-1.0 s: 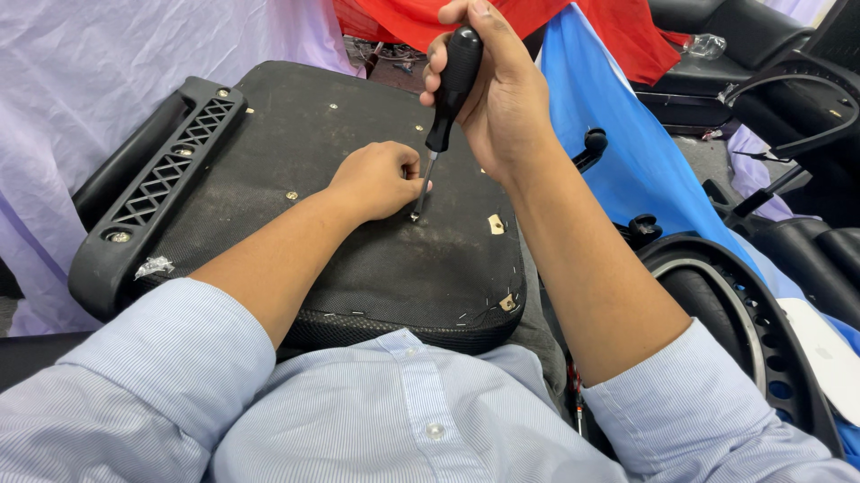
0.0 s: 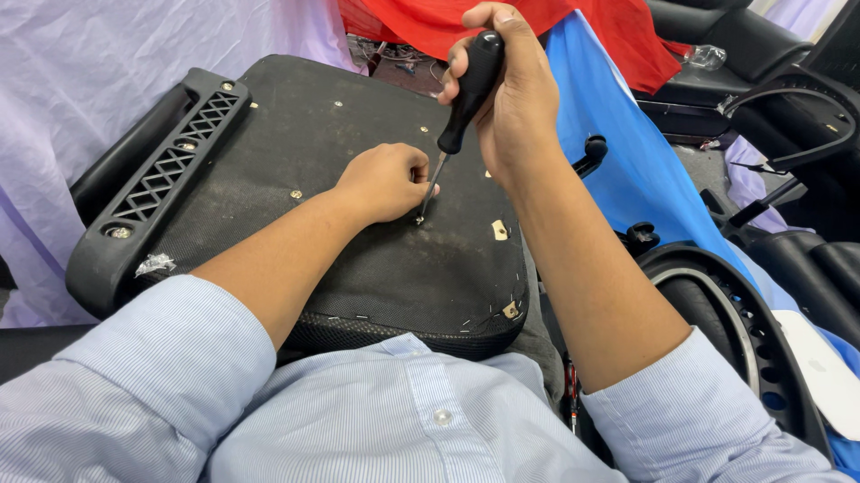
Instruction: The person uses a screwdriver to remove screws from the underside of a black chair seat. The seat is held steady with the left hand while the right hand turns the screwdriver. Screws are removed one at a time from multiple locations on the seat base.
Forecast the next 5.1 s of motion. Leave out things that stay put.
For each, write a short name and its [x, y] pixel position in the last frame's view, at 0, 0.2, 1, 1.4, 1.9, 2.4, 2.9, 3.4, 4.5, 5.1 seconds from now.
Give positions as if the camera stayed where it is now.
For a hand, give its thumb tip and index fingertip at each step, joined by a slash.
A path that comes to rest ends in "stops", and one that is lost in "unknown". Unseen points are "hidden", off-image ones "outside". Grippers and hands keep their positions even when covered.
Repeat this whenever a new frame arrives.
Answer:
right hand: [507, 14]/[471, 25] [510, 18]/[481, 40] [498, 13]/[468, 35] [513, 14]/[477, 34] [495, 9]/[467, 41] [513, 11]/[487, 42] [508, 12]/[475, 44] [487, 9]/[470, 35] [513, 7]/[474, 50] [516, 18]/[483, 47]

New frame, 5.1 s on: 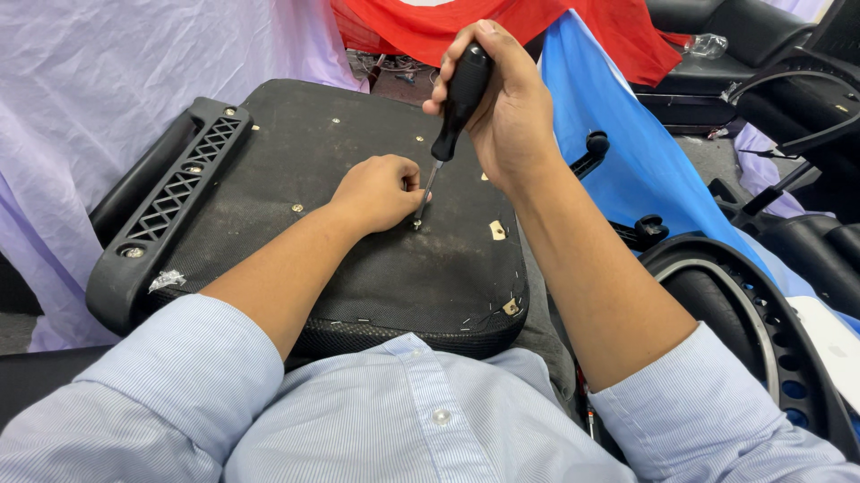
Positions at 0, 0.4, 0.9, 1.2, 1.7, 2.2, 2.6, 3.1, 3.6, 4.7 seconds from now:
right hand: [490, 24]/[461, 55] [500, 25]/[468, 56] [495, 35]/[465, 52] [499, 29]/[445, 63] [485, 25]/[471, 60] [492, 41]/[440, 31] [475, 36]/[462, 60] [486, 35]/[446, 44] [499, 24]/[476, 55] [466, 20]/[449, 51]

